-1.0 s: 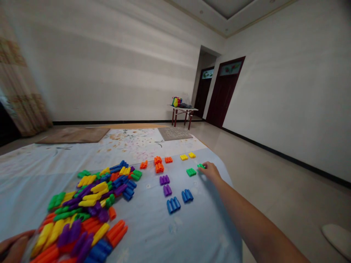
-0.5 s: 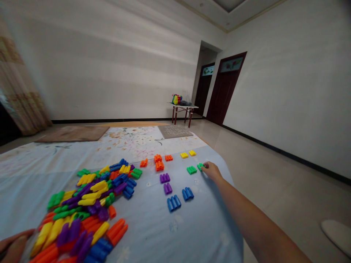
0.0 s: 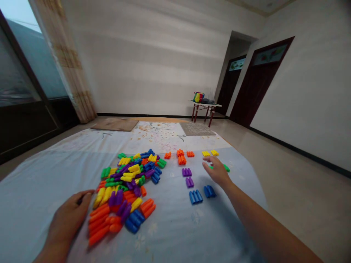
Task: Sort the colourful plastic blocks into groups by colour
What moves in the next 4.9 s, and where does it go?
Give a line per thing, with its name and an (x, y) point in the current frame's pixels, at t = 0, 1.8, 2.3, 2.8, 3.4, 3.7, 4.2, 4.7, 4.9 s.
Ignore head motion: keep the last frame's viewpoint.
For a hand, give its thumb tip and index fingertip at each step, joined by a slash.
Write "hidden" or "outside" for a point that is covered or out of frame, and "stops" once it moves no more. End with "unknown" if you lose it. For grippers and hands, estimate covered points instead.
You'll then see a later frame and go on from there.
green three-tube block: (162, 163) (224, 164) stops
blue three-tube block: (156, 178) (156, 178) (156, 178) (156, 178) (145, 175) (158, 197) (162, 196) stops
right hand: (203, 164)/(202, 160) (223, 166)/(223, 162) (222, 169)/(224, 161) (194, 163)/(192, 156) (138, 182)/(139, 173) (155, 204)/(143, 198) (160, 207)/(157, 192) (161, 199)/(160, 190) (160, 201)/(159, 193)

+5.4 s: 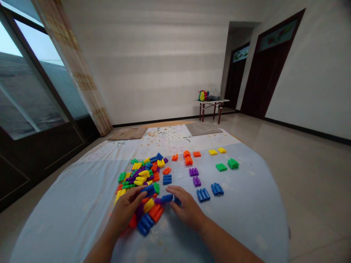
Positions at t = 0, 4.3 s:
blue three-tube block: (167, 198) (202, 193)
blue two-tube block: (148, 190) (162, 200)
left hand: (146, 193)/(148, 187) (111, 199)/(114, 200)
right hand: (172, 202)/(167, 189) (206, 202)/(196, 191)

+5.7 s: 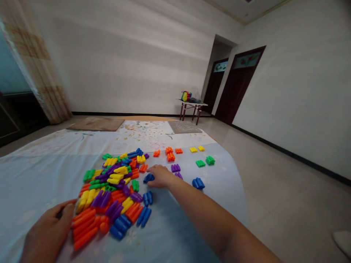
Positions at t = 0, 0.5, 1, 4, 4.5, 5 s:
blue three-tube block: (149, 178) (177, 176) (184, 187) (184, 190) stops
right hand: (148, 185)/(145, 173) (183, 182)/(174, 170) (189, 197)/(177, 181) (154, 210)/(148, 193) (154, 210)/(148, 194) (134, 204)/(128, 189)

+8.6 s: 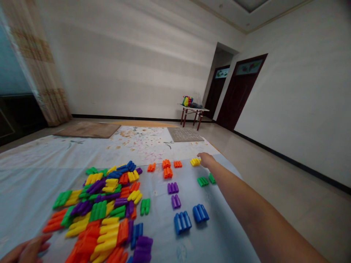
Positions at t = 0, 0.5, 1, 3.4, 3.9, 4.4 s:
yellow three-tube block: (109, 235) (109, 235) (109, 235) (194, 160) (195, 159) (195, 162)
right hand: (202, 162)/(197, 156) (200, 162)/(196, 158) (185, 165)/(181, 159) (197, 166)/(190, 158) (200, 161)/(193, 155) (187, 165)/(182, 159)

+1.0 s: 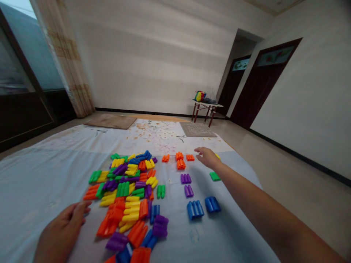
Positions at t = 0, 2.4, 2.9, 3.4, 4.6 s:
yellow three-tube block: (131, 212) (206, 154) (207, 154) stops
orange three-tube block: (144, 209) (144, 209) (144, 209) (144, 209) (152, 194)
right hand: (197, 158)/(194, 153) (209, 160)/(202, 152) (213, 156)/(205, 150) (200, 158)/(195, 153) (157, 201)/(151, 188)

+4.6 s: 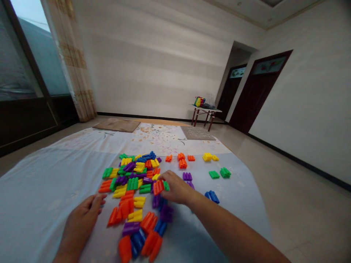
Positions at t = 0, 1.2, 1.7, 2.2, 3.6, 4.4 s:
orange three-tube block: (159, 187) (166, 188) (191, 156) stops
orange plastic block: (125, 210) (125, 210) (125, 210) (125, 210) (140, 203) (147, 210)
right hand: (163, 193)/(157, 182) (168, 196)/(162, 182) (194, 159)/(189, 151) (193, 158)/(187, 150) (142, 204)/(135, 199) (151, 216)/(139, 206)

